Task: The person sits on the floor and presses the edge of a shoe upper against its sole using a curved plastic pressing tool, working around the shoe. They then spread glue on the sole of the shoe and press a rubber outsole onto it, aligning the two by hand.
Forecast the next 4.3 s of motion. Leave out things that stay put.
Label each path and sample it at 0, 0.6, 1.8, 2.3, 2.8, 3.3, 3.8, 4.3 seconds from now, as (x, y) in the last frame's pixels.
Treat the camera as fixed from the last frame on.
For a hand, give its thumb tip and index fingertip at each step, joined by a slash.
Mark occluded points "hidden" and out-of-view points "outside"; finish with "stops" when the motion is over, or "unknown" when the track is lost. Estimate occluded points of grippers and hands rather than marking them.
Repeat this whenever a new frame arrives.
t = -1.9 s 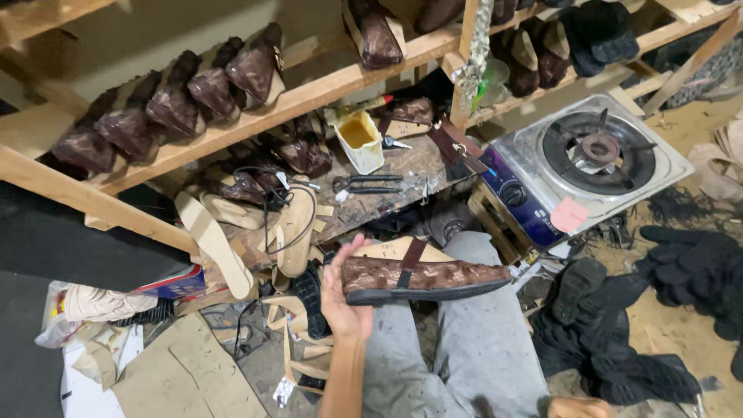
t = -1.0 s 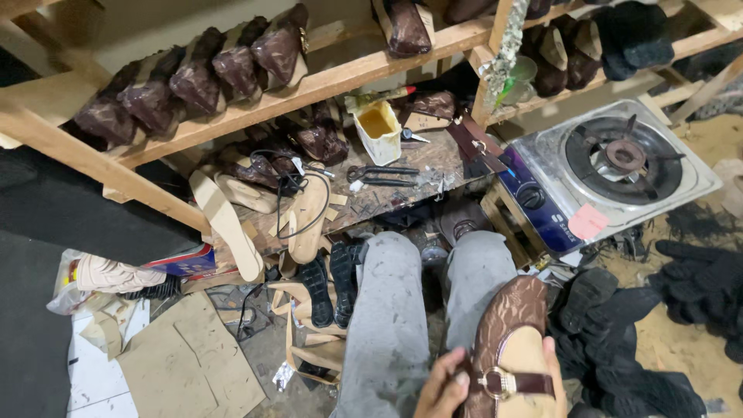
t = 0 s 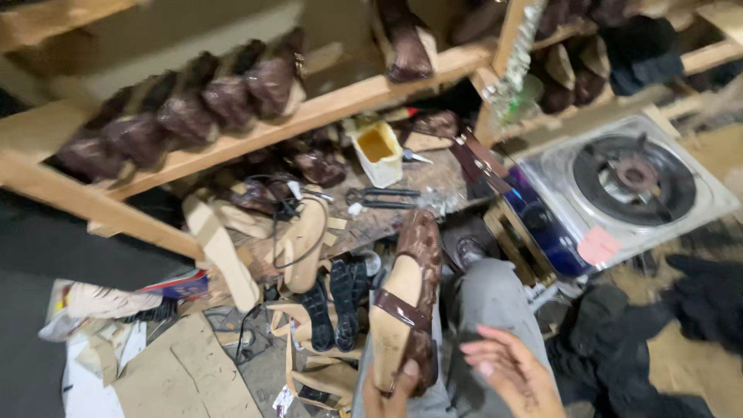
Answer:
brown patterned shoe with buckle and black sole: (406, 304) (502, 342) (432, 360) (447, 341) (461, 324) (473, 308) (478, 322) (479, 321)
left hand: (413, 362)/(397, 341) (373, 353)/(375, 331) (370, 318)/(379, 297) (435, 330)/(433, 303) (458, 347)/(458, 324) (450, 361)/(455, 345) (447, 369)/(448, 346) (478, 404)/(446, 346)
right hand: (488, 372)/(489, 332) (539, 395)/(539, 342) (492, 390)/(468, 353) unknown

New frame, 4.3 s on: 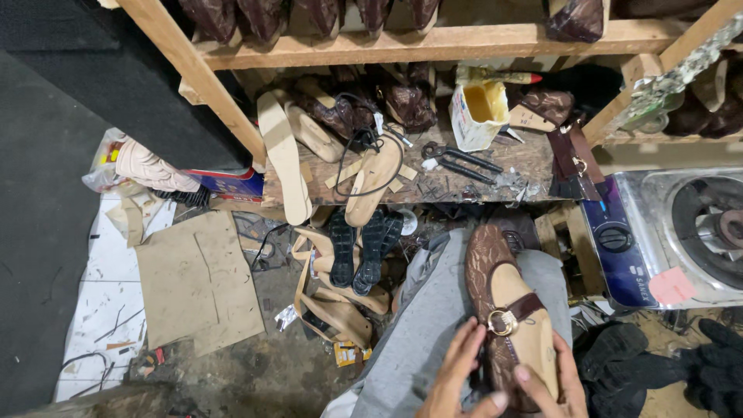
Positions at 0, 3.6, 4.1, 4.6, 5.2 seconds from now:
brown patterned shoe with buckle and black sole: (511, 313) (531, 5) stops
brown buckled shoe upper on last: (423, 14) (423, 14) outside outside outside
left hand: (494, 387)/(476, 326) (412, 29)/outside outside (437, 7)/outside (471, 227)/(476, 207)

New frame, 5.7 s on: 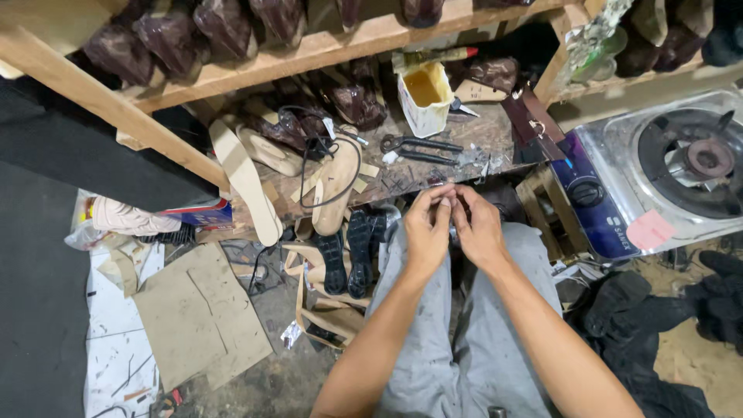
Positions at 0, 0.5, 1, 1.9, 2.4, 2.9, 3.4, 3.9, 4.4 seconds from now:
brown shoe upper on last: (280, 20) (280, 20) (280, 20) (280, 20) (280, 20) (280, 20) outside outside outside
brown shoe upper on last: (121, 51) (121, 51) (121, 51) (121, 51) (115, 33) (109, 12) (120, 49) stops
left hand: (445, 200)/(449, 187) (473, 215)/(470, 206) (478, 213)/(469, 210) (181, 87)/(103, 53) unknown
right hand: (454, 200)/(452, 189) (504, 184)/(493, 162) (513, 181)/(492, 163) (478, 186)/(467, 179) (472, 188)/(463, 181) (472, 188)/(463, 181) (458, 192)/(452, 183) stops

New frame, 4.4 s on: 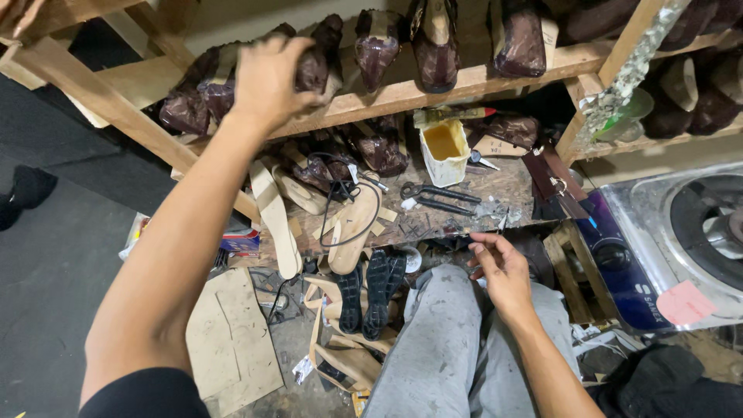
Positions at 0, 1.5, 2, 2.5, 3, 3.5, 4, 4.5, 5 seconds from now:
brown patterned shoe with buckle and black sole: (434, 44) (434, 44) (434, 44) (434, 44) (434, 44) (434, 44) (434, 44) (440, 27) (439, 45)
brown buckled shoe upper on last: (376, 48) (376, 48) (376, 48) (376, 48) (363, 32) (360, 47) (378, 52) stops
brown shoe upper on last: hidden (254, 51) (258, 64) (262, 78) stops
left hand: (316, 102)/(304, 43) (240, 35)/(200, 23) unknown

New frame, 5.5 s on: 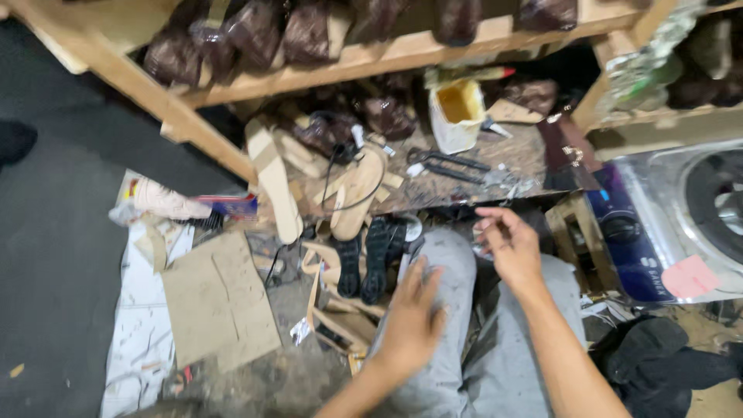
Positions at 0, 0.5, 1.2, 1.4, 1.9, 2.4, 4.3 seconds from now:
brown patterned shoe with buckle and black sole: (457, 21) (457, 21) (457, 21) (457, 21) (457, 21) outside hidden
left hand: (444, 305)/(438, 264) (460, 345)/(461, 304) (447, 326)/(427, 271) (450, 327)/(431, 270) (472, 322)/(451, 277) (467, 332)/(445, 278) (458, 318)/(433, 272)
right hand: (485, 222)/(479, 212) (473, 237)/(470, 226) (469, 246)/(462, 233) (488, 227)/(482, 212) outside outside (674, 203)/(667, 195)

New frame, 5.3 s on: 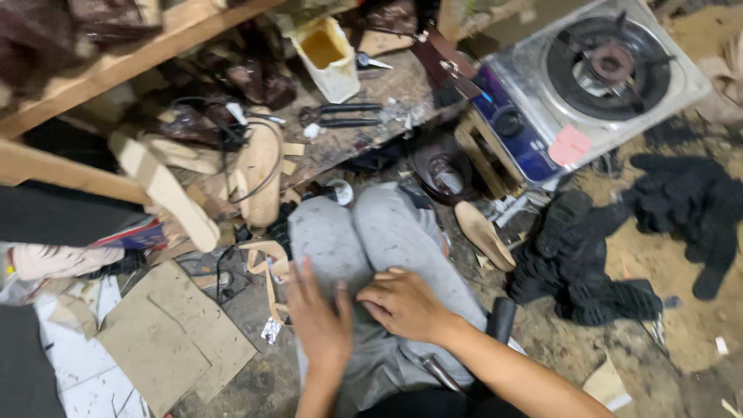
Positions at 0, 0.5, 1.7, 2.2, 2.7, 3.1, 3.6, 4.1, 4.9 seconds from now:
brown patterned upper on last with tan insole: (387, 26) (387, 26) (387, 26) (380, 23) (418, 50) (450, 195) (392, 254) (415, 245) (417, 258)
left hand: (342, 283)/(305, 256) (429, 276)/(416, 234) (388, 287)/(366, 251) (391, 282)/(370, 248) (391, 279)/(368, 244) (431, 260)/(404, 220) (393, 286)/(383, 238) (412, 266)/(392, 239) (434, 348)/(401, 246)
right hand: (366, 306)/(361, 298) (443, 284)/(439, 273) (395, 18)/outside (390, 8)/(395, 8) (458, 69)/(476, 47) (474, 247)/(500, 214) (460, 298)/(444, 273) (465, 304)/(452, 279) (470, 345)/(455, 287)

